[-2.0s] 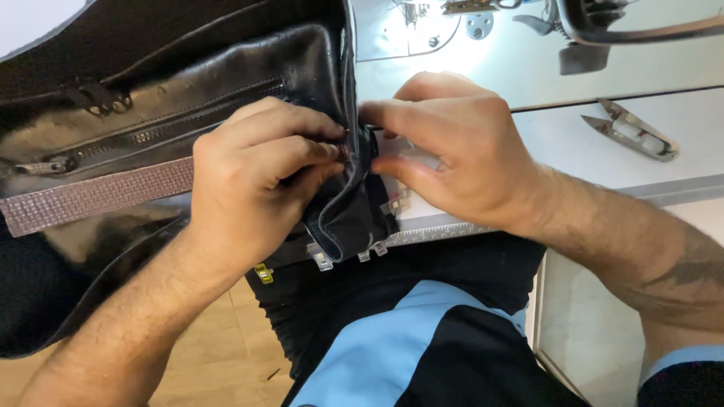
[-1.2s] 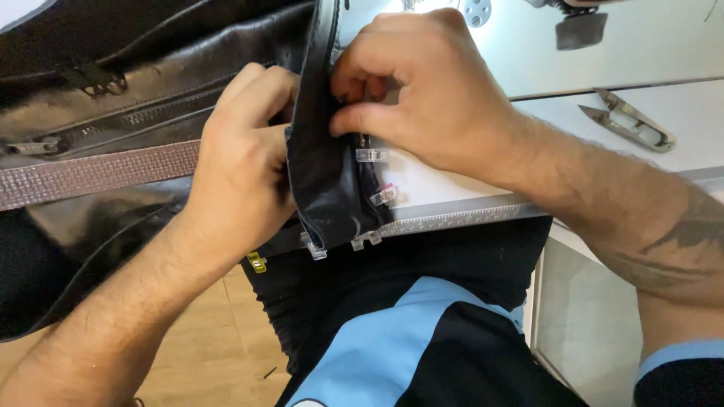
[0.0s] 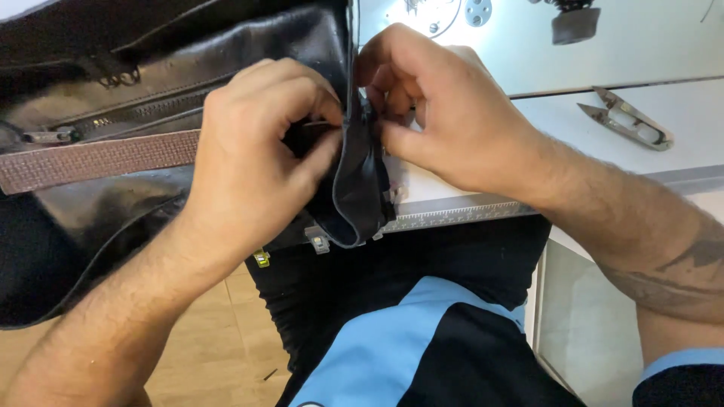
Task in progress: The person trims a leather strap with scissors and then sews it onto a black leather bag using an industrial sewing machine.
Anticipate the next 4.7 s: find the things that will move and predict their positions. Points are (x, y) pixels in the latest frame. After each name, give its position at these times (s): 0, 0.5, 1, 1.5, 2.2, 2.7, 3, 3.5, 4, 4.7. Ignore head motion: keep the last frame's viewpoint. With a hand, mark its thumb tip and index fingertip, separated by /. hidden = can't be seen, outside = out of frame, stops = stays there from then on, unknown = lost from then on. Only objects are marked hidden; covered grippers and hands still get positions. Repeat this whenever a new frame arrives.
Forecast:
brown woven-texture leather strap: (141, 153) (132, 178) (134, 173) (129, 173) (142, 167) (137, 168) (136, 167) (138, 163) (146, 163) (148, 163)
left hand: (327, 133)/(330, 128) (346, 154)/outside (322, 140)/outside (321, 147)/(284, 16) (315, 148)/(297, 18) (315, 138)/(295, 26) (320, 139)/(297, 30) (319, 130)/(308, 111) (333, 126)/(276, 150) (321, 119)/(305, 139)
right hand: (371, 128)/(364, 82) (375, 129)/(365, 94) (368, 126)/(371, 119) (371, 130)/(370, 136) (350, 135)/(380, 143) (357, 131)/(366, 135) (355, 138)/(369, 142) (358, 135)/(372, 140) (369, 138)/(386, 133) (375, 125)/(382, 126)

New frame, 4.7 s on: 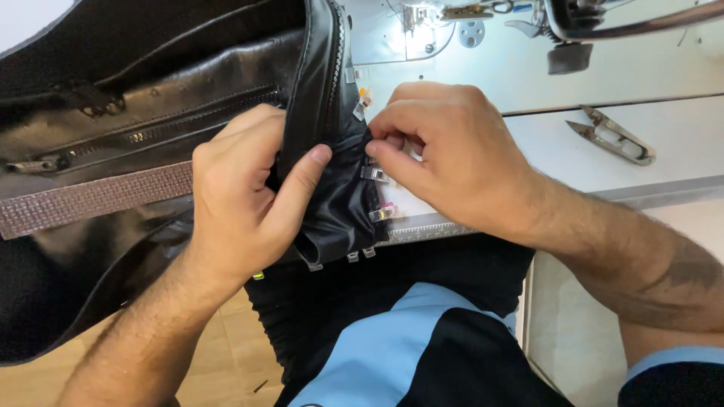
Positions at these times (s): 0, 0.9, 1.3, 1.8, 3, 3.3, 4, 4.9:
black leather bag: (175, 145) (157, 139) (143, 142) (103, 182) (45, 261) (34, 258) (49, 234) (103, 236)
brown woven-texture leather strap: (147, 187) (149, 162) (184, 157) (186, 178) (317, 192) (311, 188) (310, 164) (295, 162)
left hand: (321, 143)/(304, 161) (335, 119)/(283, 142) (84, 193)/(18, 113) (64, 194)/(33, 162) (353, 188)/(336, 99) (330, 166)/(323, 123) (301, 143)/(287, 93) outside/(391, 394)
right hand: (372, 145)/(379, 146) (386, 163)/(383, 130) (402, 157)/(395, 142) (336, 197)/(325, 177) (344, 168)/(346, 145) (368, 153)/(358, 133) (356, 158)/(360, 128) (358, 159)/(362, 133)

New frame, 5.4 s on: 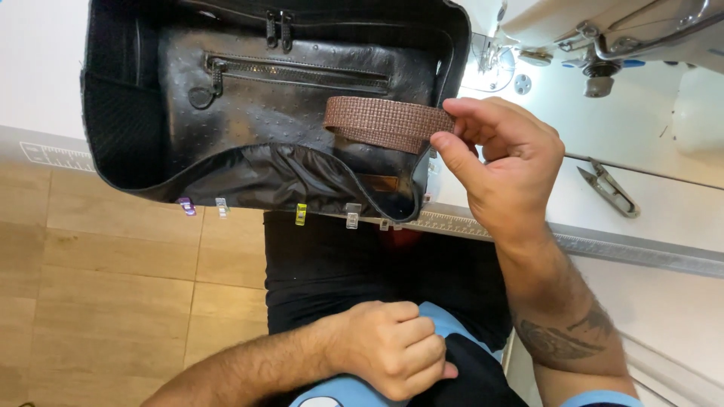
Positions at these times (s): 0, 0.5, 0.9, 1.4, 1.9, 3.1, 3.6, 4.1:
black leather bag: (271, 111) (274, 103) (270, 79) (331, 83) (290, 117) (298, 28) stops
brown woven-texture leather strap: (387, 120) (382, 122) (378, 122) (294, 21) stops
left hand: (465, 367)/(412, 365) (417, 215)/(409, 202) (332, 128)/(386, 57) (443, 161)/(475, 149) (401, 137)/(401, 135) (488, 135)/(487, 137) (469, 140)/(481, 134) (468, 119)/(469, 134)
right hand: (433, 130)/(446, 106) (427, 130)/(438, 108) (468, 130)/(471, 100) (469, 156)/(473, 139) (464, 160)/(474, 144) (481, 74)/(528, 46) (491, 135)/(493, 135) (565, 107)/(566, 121)

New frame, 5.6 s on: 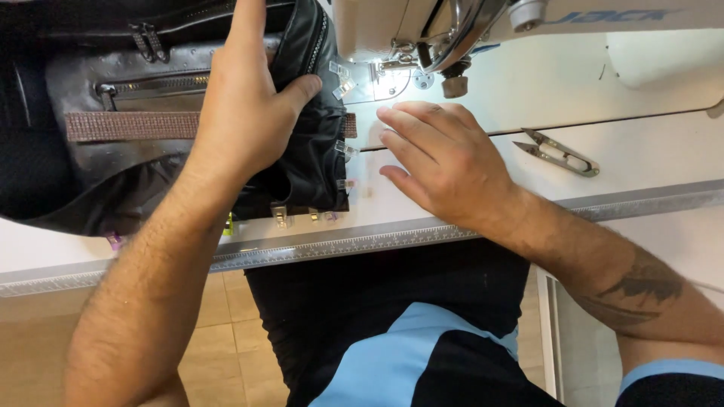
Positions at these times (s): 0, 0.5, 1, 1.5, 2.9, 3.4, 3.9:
black leather bag: (170, 119) (197, 133) (201, 138) (201, 124) (201, 126) stops
brown woven-texture leather strap: (147, 125) (180, 152) (180, 152) (186, 135) stops
left hand: (316, 83)/outside (339, 95)/outside (377, 209)/(347, 125) (366, 222)/(353, 138) (364, 199)/(342, 120) (369, 193)/(346, 119) (368, 190)/(344, 118)
right hand: (380, 164)/(382, 135) (384, 147)/(371, 135) (387, 146)/(369, 134) (398, 127)/(384, 111) (387, 145)/(378, 121) (421, 147)/(423, 107) (429, 110)/(443, 79)

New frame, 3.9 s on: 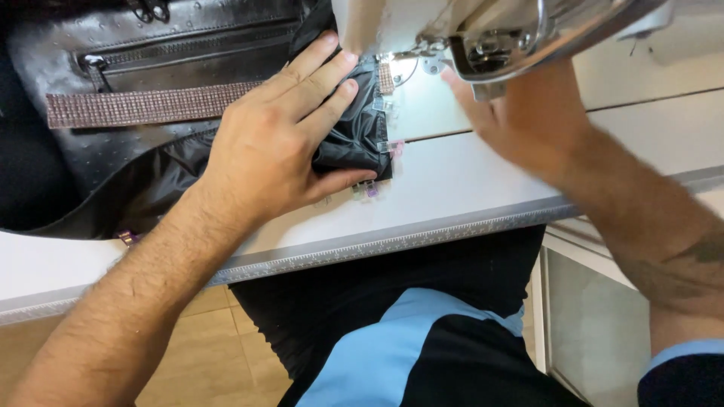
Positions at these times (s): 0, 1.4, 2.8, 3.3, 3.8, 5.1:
black leather bag: (181, 102) (165, 122) (188, 139) (190, 138) (177, 135) (191, 112)
brown woven-texture leather strap: (156, 105) (146, 105) (151, 119) (155, 116) (142, 117) (150, 116)
right hand: (447, 75)/(463, 37) (406, 50)/(414, 19) unknown

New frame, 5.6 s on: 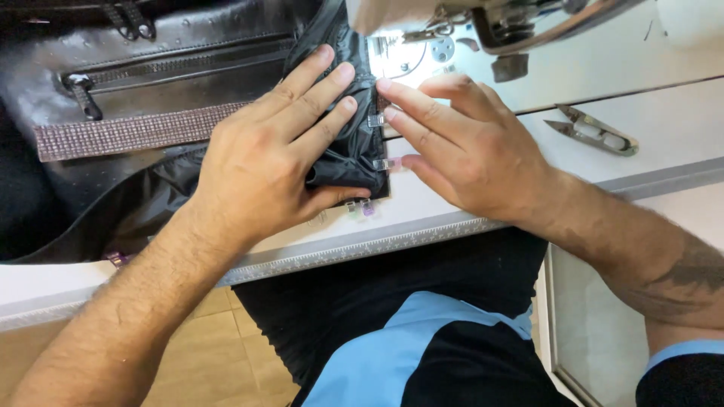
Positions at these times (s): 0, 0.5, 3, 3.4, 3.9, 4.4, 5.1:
black leather bag: (181, 119) (167, 129) (168, 147) (169, 139) (181, 142) (182, 148) (187, 156)
brown woven-texture leather strap: (145, 131) (137, 135) (133, 156) (134, 154) (145, 153) (142, 157) (150, 164)
left hand: (378, 191)/(351, 102) (376, 196)/(349, 102) (368, 203)/(348, 118) (371, 205)/(355, 114) (375, 207)/(357, 121) stops
right hand: (395, 151)/(393, 113) (393, 154)/(388, 115) (422, 181)/(423, 104) (380, 185)/(377, 144) (378, 185)/(378, 138) (379, 184)/(379, 139) (391, 187)/(389, 147)

